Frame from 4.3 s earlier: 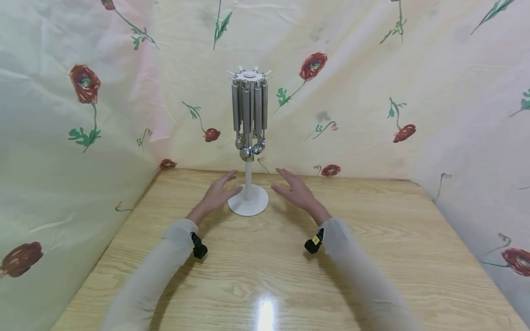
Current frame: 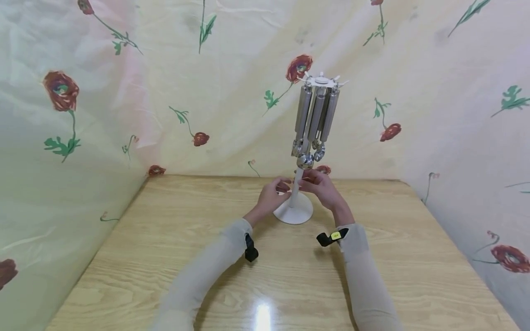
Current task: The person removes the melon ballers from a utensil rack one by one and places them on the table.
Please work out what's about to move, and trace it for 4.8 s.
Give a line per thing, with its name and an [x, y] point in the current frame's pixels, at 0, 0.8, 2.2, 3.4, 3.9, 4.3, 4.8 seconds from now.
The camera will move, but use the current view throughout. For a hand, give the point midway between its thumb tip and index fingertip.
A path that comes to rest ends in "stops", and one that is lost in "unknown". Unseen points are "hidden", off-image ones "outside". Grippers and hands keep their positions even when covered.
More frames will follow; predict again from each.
small steel melon baller: [302, 120] [302, 120] [306, 119] [280, 135] [254, 150] [226, 166] [202, 178]
left hand: [300, 188] [298, 132] [313, 116] [285, 131] [260, 147] [234, 162] [211, 172]

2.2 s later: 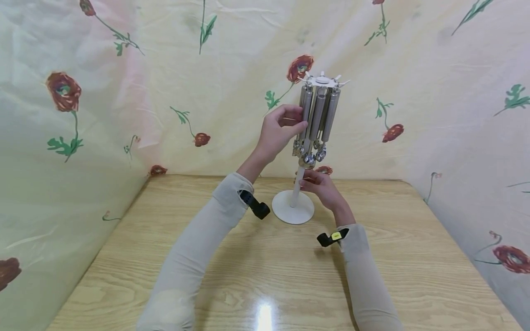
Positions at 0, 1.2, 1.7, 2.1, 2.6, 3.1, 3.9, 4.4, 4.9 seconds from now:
small steel melon baller: [304, 118] [278, 135] [252, 150] [225, 166] [202, 179] [191, 191] [188, 198] stops
left hand: [314, 117] [286, 131] [260, 147] [234, 162] [211, 173] [202, 183] [198, 189] stops

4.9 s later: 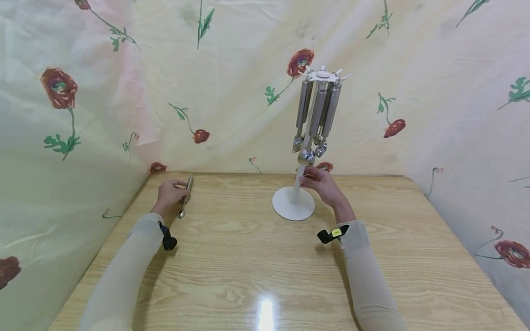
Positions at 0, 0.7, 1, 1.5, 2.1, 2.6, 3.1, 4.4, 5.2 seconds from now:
left hand: [197, 189] [198, 189] [198, 188] [197, 187] [201, 171] [254, 147] [289, 128] [326, 121] [327, 119]

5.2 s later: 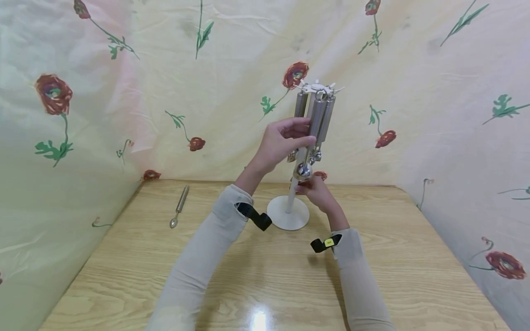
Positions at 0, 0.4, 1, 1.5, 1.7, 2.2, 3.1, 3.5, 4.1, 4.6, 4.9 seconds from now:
large steel melon baller: [313, 135] [296, 139] [259, 148] [226, 156] [217, 164] [200, 180] [191, 201] [191, 203] stops
left hand: [321, 130] [306, 135] [268, 141] [235, 149] [226, 156] [208, 170] [202, 190] [202, 192] [202, 195] stops

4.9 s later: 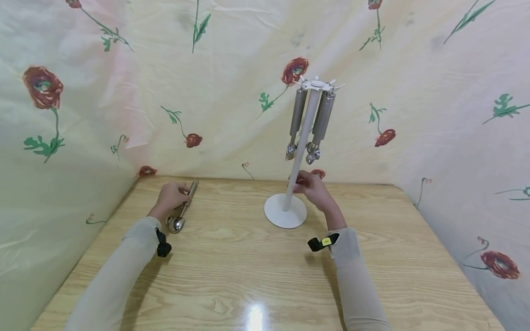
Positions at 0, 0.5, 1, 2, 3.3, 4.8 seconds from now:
medium steel melon baller: [294, 124] [294, 124] [294, 124] [294, 124] [296, 124] [270, 125]
left hand: [199, 195] [198, 194] [212, 180] [284, 132] [305, 127] [280, 129]

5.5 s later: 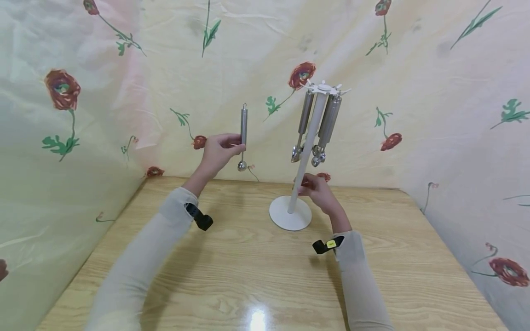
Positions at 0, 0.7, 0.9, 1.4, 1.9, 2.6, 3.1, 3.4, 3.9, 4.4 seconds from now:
medium steel melon baller: [243, 138] [219, 167] [213, 175] [205, 189] [202, 197] [199, 200] stops
left hand: [253, 142] [227, 169] [222, 177] [214, 189] [211, 195] [208, 198] [211, 201] stops

